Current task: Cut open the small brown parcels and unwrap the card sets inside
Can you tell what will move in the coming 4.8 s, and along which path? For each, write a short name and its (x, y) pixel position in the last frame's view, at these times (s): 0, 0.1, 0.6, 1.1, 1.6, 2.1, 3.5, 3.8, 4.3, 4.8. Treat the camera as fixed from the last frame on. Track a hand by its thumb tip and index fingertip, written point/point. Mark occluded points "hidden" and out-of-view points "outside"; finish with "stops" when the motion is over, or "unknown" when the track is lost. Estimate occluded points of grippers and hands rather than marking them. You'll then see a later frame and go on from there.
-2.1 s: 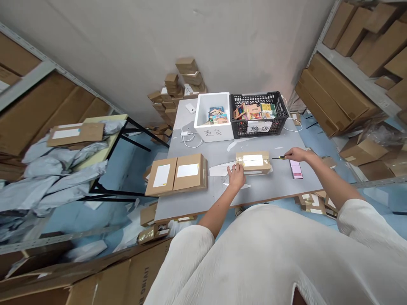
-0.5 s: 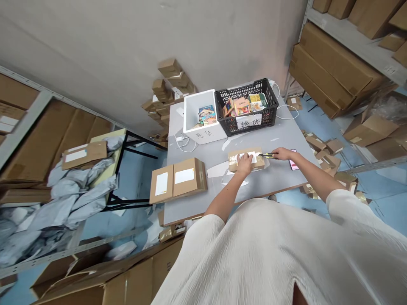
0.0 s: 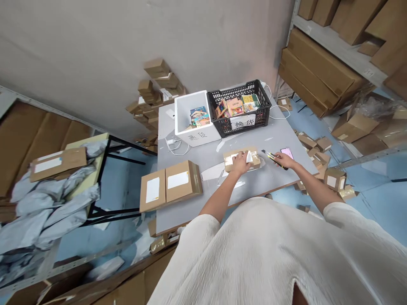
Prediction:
small brown cardboard parcel: (242, 160) (242, 159) (242, 158) (242, 159) (241, 158) (242, 161) (248, 150) (248, 148) (243, 158) (236, 164)
black and yellow utility knife: (273, 158) (270, 157) (265, 161) (264, 157) (269, 153) (252, 148) (264, 158) (267, 157) (268, 155) (257, 159)
left hand: (249, 162)/(248, 153) (247, 159)/(247, 151) (245, 158)/(247, 148) (246, 158)/(247, 148) (246, 158)/(246, 149) (246, 169)/(243, 157) (256, 158)/(249, 149) (259, 160)/(251, 146) (243, 170)/(249, 155) (243, 172)/(245, 161)
right hand: (271, 158)/(273, 160) (271, 157)/(270, 159) (268, 164)/(265, 158) (266, 160)/(264, 155) (271, 156)/(270, 151) (254, 152)/(253, 148) (259, 155)/(262, 156) (263, 154)/(265, 155) (264, 152)/(266, 153) (254, 158)/(256, 161)

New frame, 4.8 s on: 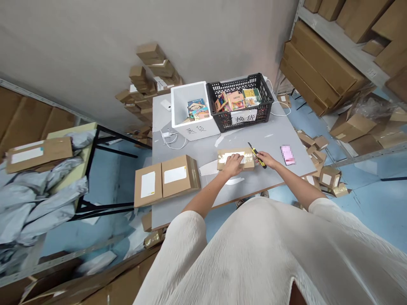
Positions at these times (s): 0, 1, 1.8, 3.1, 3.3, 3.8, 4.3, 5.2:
black and yellow utility knife: (258, 156) (257, 156) (262, 159) (260, 156) (262, 161) (263, 162) (261, 159) (268, 150)
left hand: (242, 169)/(245, 158) (242, 170)/(245, 159) (242, 169)/(244, 158) (240, 156)/(242, 148) (241, 159)/(242, 150) (241, 157)/(240, 148) (241, 157)/(240, 148) (240, 160)/(237, 150)
right hand: (255, 154)/(256, 158) (262, 153)/(259, 155) (264, 159)/(263, 161) (263, 157)/(261, 156) (264, 162)/(260, 158) (265, 164)/(261, 159) (263, 160)/(259, 155) (268, 155)/(266, 149)

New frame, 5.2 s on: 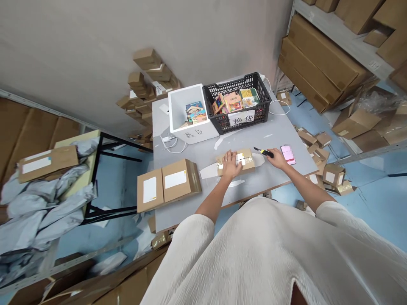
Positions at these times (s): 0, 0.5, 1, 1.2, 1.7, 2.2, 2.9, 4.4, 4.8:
black and yellow utility knife: (266, 152) (268, 156) (268, 157) (269, 162) stops
left hand: (239, 162)/(236, 152) (236, 174)/(228, 163) (233, 172)/(228, 164) (233, 172)/(222, 164) (233, 171)/(216, 161) (232, 171)/(224, 163) (231, 179)/(234, 175) (230, 182)/(223, 158) (232, 182)/(223, 156)
right hand: (268, 156)/(266, 150) (267, 159)/(269, 157) (267, 162)/(270, 158) (262, 157)/(261, 154) (250, 157)/(250, 148) (243, 150)/(243, 148) (243, 162)/(241, 149) (254, 155)/(250, 155) (235, 164)/(234, 161)

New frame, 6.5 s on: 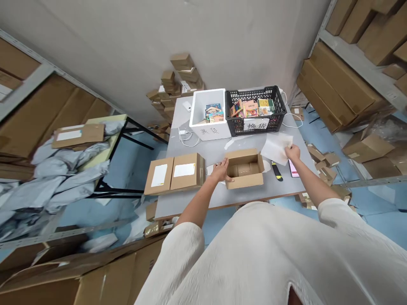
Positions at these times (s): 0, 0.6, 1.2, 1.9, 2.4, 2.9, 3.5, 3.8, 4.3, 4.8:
small brown cardboard parcel: (244, 169) (242, 168) (243, 168) (233, 154) (218, 148) (215, 144) stops
white foam wrap: (277, 148) (268, 164) (269, 162) (269, 162) (269, 162) (268, 163) (266, 163) (265, 167) (252, 172) (254, 171)
left hand: (233, 182)/(230, 158) (232, 182)/(229, 158) (233, 182)/(231, 161) (224, 166)/(227, 168) (210, 163)/(214, 158) (237, 163)/(243, 159) (263, 172)/(261, 164) (262, 174)/(263, 169) (252, 181)/(252, 174) (247, 181)/(249, 177)
right hand: (287, 149)/(286, 149) (273, 162)/(271, 162) (262, 164)/(260, 161) (250, 166)/(247, 157) (236, 156)/(234, 148) (265, 163)/(268, 156) (268, 168)/(274, 161) (267, 167)/(266, 162) (259, 171)/(257, 164) (265, 172)/(264, 169)

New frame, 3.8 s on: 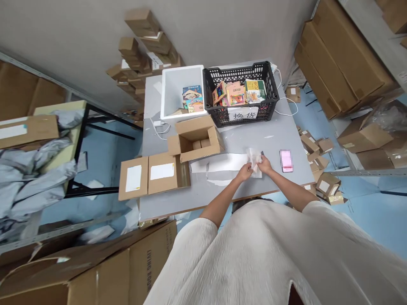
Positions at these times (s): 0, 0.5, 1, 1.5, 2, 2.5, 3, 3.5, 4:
white foam wrap: (255, 162) (242, 168) (243, 167) (245, 166) (243, 167) (229, 168) (250, 168) (253, 169) (248, 168)
orange illustrated card set: hidden hidden (240, 168) (241, 168) (241, 169) (261, 165) (256, 168) (260, 167) (250, 173)
left hand: (252, 170)/(253, 164) (241, 177)/(241, 170) (236, 178)/(238, 174) (233, 181)/(235, 178) (232, 183)/(234, 179) (231, 178)/(233, 174) (246, 170)/(248, 169) (248, 172)/(251, 167) (243, 168)/(247, 165)
right hand: (257, 163)/(256, 156) (248, 168)/(246, 160) (255, 169)/(254, 164) (243, 171)/(248, 169) (246, 171)/(249, 169) (267, 169)/(269, 167) (259, 171)/(261, 169) (268, 170)/(266, 167) (249, 169)/(245, 161)

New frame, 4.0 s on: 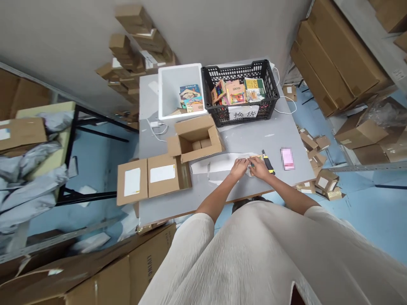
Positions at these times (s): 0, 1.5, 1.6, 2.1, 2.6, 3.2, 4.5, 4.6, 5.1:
white foam wrap: (249, 167) (196, 138) (194, 137) (199, 140) stops
orange illustrated card set: (252, 170) (252, 170) (252, 170) (256, 165) (256, 165) (255, 169) (241, 169) (240, 171) (243, 166)
left hand: (244, 167)/(249, 164) (199, 145)/(201, 144) (200, 144)/(202, 144) (234, 156)/(239, 153) (250, 176)/(255, 170) (249, 170)/(252, 162) (241, 169)/(241, 172) (238, 170)/(238, 173) (239, 167)/(239, 168)
right hand: (251, 167)/(246, 160) (213, 144)/(208, 141) (216, 143)/(211, 140) (254, 157)/(251, 154) (262, 171)/(260, 168) (260, 167)/(257, 164) (245, 175)/(241, 175) (245, 177)/(240, 177) (248, 170)/(247, 169)

